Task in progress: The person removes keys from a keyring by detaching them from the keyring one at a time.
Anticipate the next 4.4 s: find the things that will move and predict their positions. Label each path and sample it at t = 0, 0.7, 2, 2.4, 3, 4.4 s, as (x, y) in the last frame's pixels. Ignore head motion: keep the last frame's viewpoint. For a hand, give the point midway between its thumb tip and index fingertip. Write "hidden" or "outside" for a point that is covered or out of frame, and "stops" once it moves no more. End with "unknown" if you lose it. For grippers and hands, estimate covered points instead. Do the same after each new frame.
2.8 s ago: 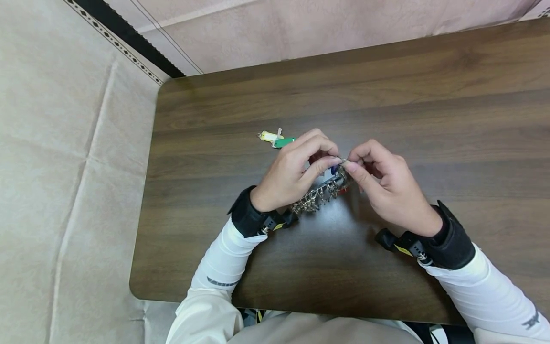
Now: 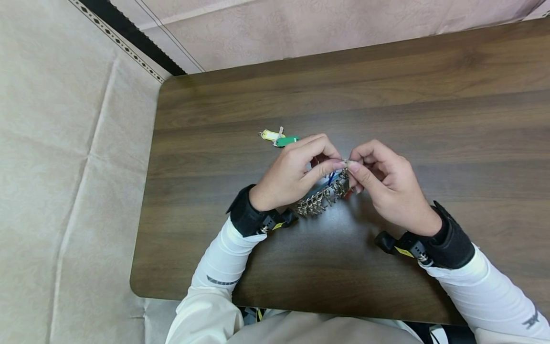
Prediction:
metal multi-ring key holder with blue tag: (325, 193) (323, 191) (322, 192) (323, 192) (322, 193) (324, 172)

